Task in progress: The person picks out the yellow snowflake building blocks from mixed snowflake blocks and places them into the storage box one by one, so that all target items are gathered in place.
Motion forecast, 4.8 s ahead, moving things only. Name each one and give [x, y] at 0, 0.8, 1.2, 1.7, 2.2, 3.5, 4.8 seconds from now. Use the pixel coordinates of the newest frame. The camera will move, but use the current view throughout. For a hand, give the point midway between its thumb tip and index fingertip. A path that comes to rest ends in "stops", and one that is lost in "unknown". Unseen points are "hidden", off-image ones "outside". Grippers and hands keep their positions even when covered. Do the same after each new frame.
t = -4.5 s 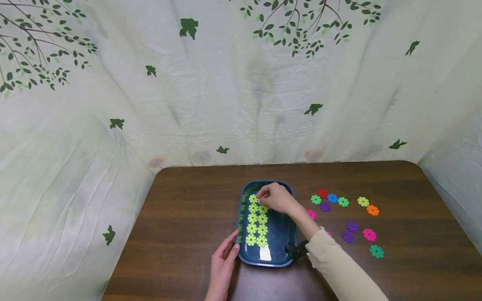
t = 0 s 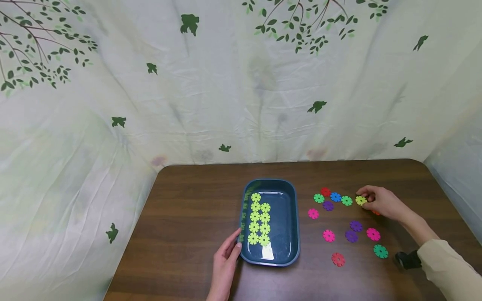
yellow snowflake block: [361, 200] [360, 203] [359, 202] [353, 205] [340, 204] [300, 201] [271, 196]
right hand: [352, 201] [353, 205] [352, 203] [346, 204] [335, 204] [295, 198] [265, 193]

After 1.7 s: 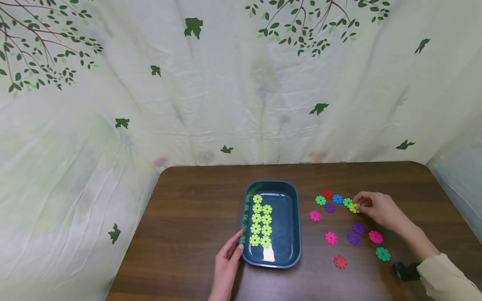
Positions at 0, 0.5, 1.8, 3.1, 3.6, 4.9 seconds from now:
yellow snowflake block: [355, 207] [342, 206] [302, 202] [273, 198] [268, 199] [267, 200]
right hand: [348, 207] [337, 206] [296, 200] [267, 195] [262, 196] [262, 196]

